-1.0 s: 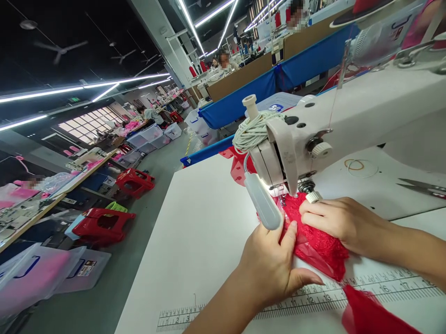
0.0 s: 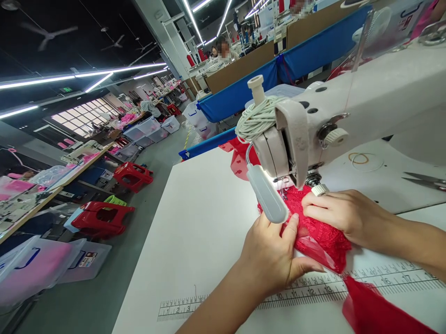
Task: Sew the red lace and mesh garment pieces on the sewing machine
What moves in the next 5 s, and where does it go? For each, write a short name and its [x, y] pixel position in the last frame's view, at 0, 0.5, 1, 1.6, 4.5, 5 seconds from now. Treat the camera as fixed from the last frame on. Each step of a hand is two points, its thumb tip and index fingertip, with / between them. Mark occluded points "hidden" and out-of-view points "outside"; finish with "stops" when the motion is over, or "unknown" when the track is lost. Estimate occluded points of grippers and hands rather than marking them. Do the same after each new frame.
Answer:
red lace and mesh garment: [322, 241] [320, 236] [318, 239] [317, 237] [315, 238] [312, 233]
left hand: [338, 284]/[299, 218] [325, 265]/[293, 211] [329, 268]/[294, 212] [324, 260]/[293, 210] [324, 273]/[299, 219] [313, 259]/[293, 212]
right hand: [314, 211]/[322, 226] [312, 208]/[311, 218] [308, 216]/[315, 226] [305, 215]/[314, 222] [309, 221]/[296, 214] [310, 219]/[296, 213]

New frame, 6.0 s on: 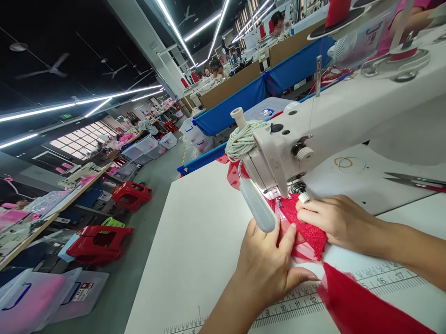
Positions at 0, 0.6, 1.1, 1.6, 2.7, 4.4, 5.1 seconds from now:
red lace and mesh garment: [308, 239] [306, 235] [325, 253] [321, 262] [324, 259] [333, 273] [331, 272]
left hand: [329, 287]/[294, 226] [319, 264]/[289, 220] [274, 224]/[288, 222] [289, 224]/[290, 236] [337, 294]/[295, 226] [280, 220]/[288, 227] [283, 220]/[288, 226]
right hand: [317, 217]/[316, 229] [319, 221]/[307, 223] unknown

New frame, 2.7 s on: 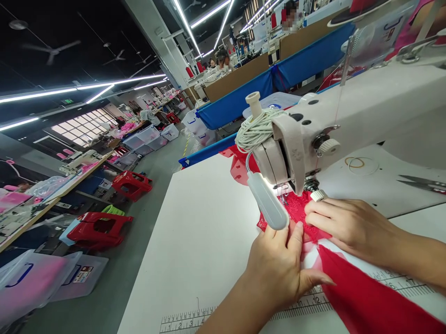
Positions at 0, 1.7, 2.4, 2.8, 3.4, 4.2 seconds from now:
red lace and mesh garment: [330, 260] [339, 274] [336, 272] [335, 268] stops
left hand: [345, 296]/[300, 224] [285, 217]/[292, 224] [287, 217]/[293, 224] [286, 217]/[294, 223] [287, 217]/[293, 226] [290, 224]/[297, 225]
right hand: [332, 221]/[321, 233] [303, 216]/[298, 218] [299, 217]/[296, 219] [299, 212]/[301, 220] [301, 211]/[298, 219] [304, 209]/[305, 222]

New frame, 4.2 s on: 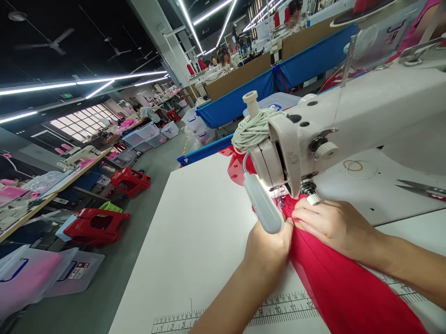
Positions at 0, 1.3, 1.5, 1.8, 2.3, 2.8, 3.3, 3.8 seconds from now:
left hand: [286, 226]/[293, 228] [332, 270]/[291, 210] [332, 265]/[291, 207] [331, 266]/[294, 208] [333, 272]/[292, 213] [330, 267]/[290, 210] [326, 265]/[289, 213] [321, 256]/[289, 211]
right hand: [300, 212]/[301, 225] [300, 210]/[305, 220] [306, 208]/[297, 214] [315, 212]/[294, 220] [318, 213]/[294, 219] [312, 209]/[292, 215] [308, 208]/[294, 218] [303, 209]/[289, 215]

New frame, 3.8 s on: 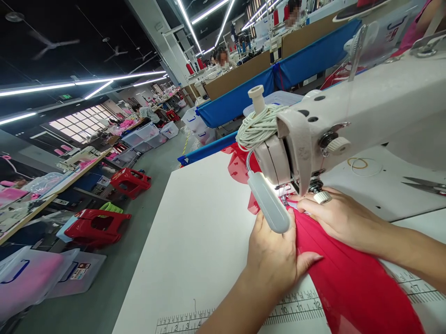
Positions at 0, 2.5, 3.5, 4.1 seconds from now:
red lace and mesh garment: [337, 269] [259, 311] [306, 327] [297, 315]
left hand: [327, 255]/[293, 210] outside/[220, 279] [256, 245]/[255, 259] [251, 240]/[248, 252]
right hand: [307, 208]/[293, 214] outside/[280, 328] [345, 311]/[318, 272] outside/[286, 291]

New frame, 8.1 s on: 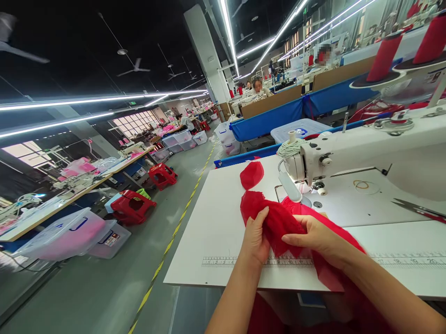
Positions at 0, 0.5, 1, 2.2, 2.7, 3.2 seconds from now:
red lace and mesh garment: [287, 228] [285, 229] [287, 227] [322, 234] [323, 238] [336, 246]
left hand: [271, 204]/[267, 207] [255, 196]/[256, 197] [260, 195]/[258, 199] [283, 218]/[290, 209] [281, 218]/[290, 212] [328, 245]/[326, 229]
right hand: [280, 235]/[278, 233] [269, 238]/[283, 247] [269, 242]/[281, 253] [297, 272]/[283, 265] unknown

